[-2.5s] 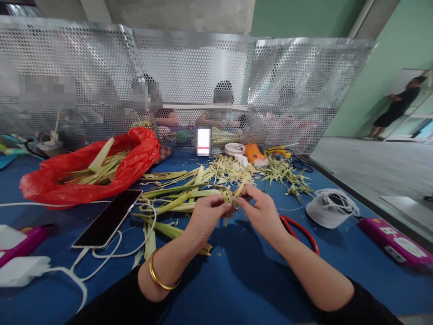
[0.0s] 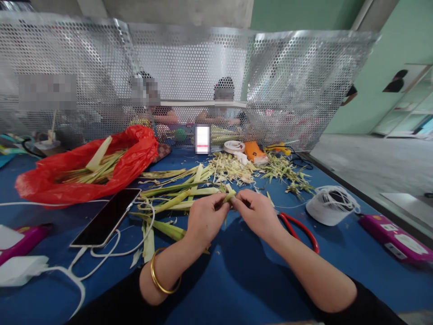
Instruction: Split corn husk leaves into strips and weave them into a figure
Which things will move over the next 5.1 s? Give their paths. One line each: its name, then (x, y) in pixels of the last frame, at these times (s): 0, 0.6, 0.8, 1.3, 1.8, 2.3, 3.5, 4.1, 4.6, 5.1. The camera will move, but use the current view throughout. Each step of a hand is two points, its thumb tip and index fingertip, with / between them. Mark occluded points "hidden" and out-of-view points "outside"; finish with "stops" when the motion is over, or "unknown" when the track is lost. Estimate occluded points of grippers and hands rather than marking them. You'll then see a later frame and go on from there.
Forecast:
woven corn husk figure: (229, 197) (239, 212) (242, 216) (240, 213) (241, 214) (234, 205) (213, 191) (217, 197) (222, 190) (230, 196)
left hand: (229, 203)/(235, 204) (234, 218)/(236, 226) (239, 222)/(241, 229) (253, 219)/(244, 226) (253, 224)/(243, 229) (246, 212)/(239, 218) (223, 185)/(221, 191) (228, 189)/(226, 193) (229, 191)/(225, 196) (236, 196)/(232, 198)
right hand: (234, 199)/(240, 211) (236, 196)/(242, 206) (242, 186)/(246, 198) (240, 187)/(244, 195) (235, 200)/(237, 199) (243, 185)/(242, 185) (215, 218)/(222, 227) (215, 219)/(226, 231) (233, 195)/(236, 202) (238, 188)/(237, 194)

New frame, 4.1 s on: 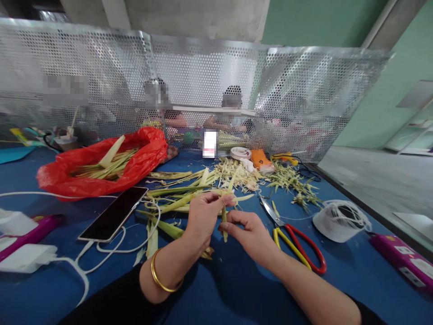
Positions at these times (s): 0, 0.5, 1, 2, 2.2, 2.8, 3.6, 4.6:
woven corn husk figure: (223, 201) (229, 195) (236, 202) (241, 214) (240, 213) (246, 221) (229, 193) (230, 193)
left hand: (236, 194)/(233, 199) (236, 197)/(232, 201) (243, 202)/(238, 204) (251, 218)/(248, 226) (251, 217)/(249, 225) (256, 222)/(247, 239) (239, 199)/(243, 197) (236, 196)/(237, 198)
right hand: (221, 224)/(231, 237) (240, 201)/(243, 208) (245, 195)/(244, 201) (244, 197)/(243, 206) (243, 196)/(242, 206) (235, 207)/(239, 216) (241, 203)/(241, 212) (240, 203)/(242, 206)

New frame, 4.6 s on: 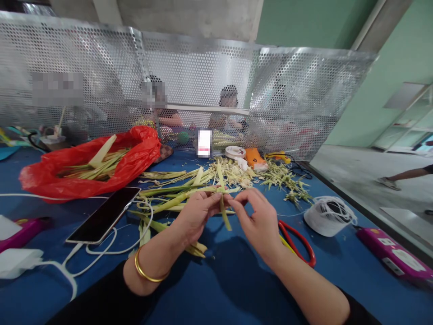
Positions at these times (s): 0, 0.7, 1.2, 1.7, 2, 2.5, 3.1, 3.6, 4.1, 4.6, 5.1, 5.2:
woven corn husk figure: (222, 191) (227, 197) (225, 198) (236, 211) (236, 211) (227, 199) (226, 193) (229, 197) (229, 196) (222, 197) stops
left hand: (228, 194)/(229, 196) (234, 197)/(223, 206) (228, 191)/(226, 200) (241, 214)/(239, 222) (244, 216)/(238, 227) (235, 200)/(230, 208) (229, 194)/(228, 191) (231, 201)/(228, 193) (230, 199)/(229, 192) (224, 196)/(222, 192) stops
right hand: (232, 201)/(234, 204) (233, 206)/(238, 216) (235, 205)/(240, 215) (231, 199)/(239, 210) (235, 198)/(238, 206) (228, 209)/(229, 218) (236, 199)/(235, 201) (224, 212)/(223, 224) (223, 212)/(219, 216) (223, 213)/(223, 223) (220, 218)/(226, 232) (223, 213)/(227, 227)

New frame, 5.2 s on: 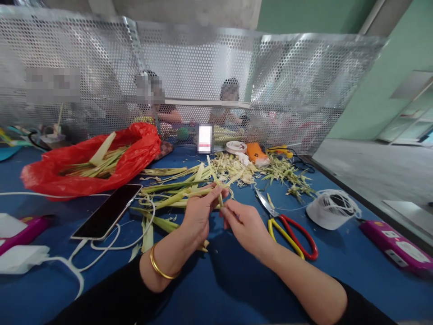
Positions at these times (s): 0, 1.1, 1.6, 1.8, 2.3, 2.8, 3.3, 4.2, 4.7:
woven corn husk figure: (221, 194) (226, 191) (221, 193) (224, 193) (234, 207) (236, 209) (229, 192) (227, 193) (221, 190)
left hand: (224, 188)/(221, 186) (231, 189)/(231, 196) (228, 190)/(224, 189) (229, 193)/(228, 191) (244, 204)/(243, 208) (246, 209)/(243, 211) (236, 197)/(234, 191) (230, 193)/(231, 191) (226, 188)/(227, 188)
right hand: (224, 208)/(228, 222) (234, 199)/(226, 201) (229, 202)/(230, 216) (234, 194)/(233, 201) (234, 195)/(237, 202) (234, 193)/(238, 201) (246, 183)/(245, 186) (237, 190)/(237, 195) (238, 190)/(233, 191)

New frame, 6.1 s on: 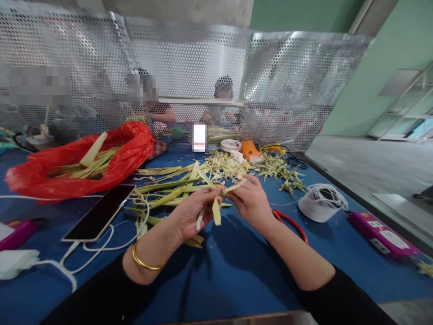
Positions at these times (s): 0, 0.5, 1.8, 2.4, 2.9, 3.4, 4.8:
left hand: (221, 192)/(223, 189) (228, 196)/(227, 199) (220, 191)/(223, 196) (229, 191)/(227, 196) (228, 193)/(228, 195) (229, 194)/(229, 193) (225, 190)/(220, 191)

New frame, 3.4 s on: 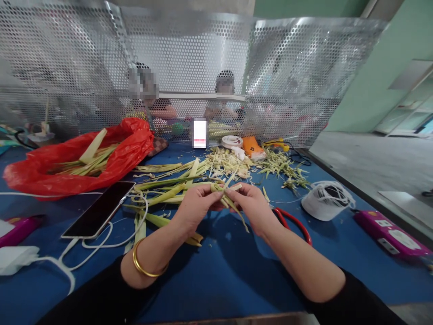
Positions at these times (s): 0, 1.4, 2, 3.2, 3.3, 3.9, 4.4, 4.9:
woven corn husk figure: (223, 191) (216, 184) (218, 186) (219, 187) (220, 188) (223, 191) (226, 195) (230, 205)
left hand: (228, 192)/(229, 191) (225, 188)/(219, 188) (225, 189)/(219, 186) (224, 189)/(215, 186) (225, 190)/(216, 187) (224, 195)/(222, 191) (221, 200)/(227, 194) (227, 209)/(232, 208)
right hand: (225, 189)/(229, 196) (228, 189)/(228, 189) (224, 198)/(225, 202) (232, 185)/(232, 189) (233, 184)/(234, 191) (227, 193)/(229, 205) (227, 196)/(230, 189) (233, 189)/(234, 197)

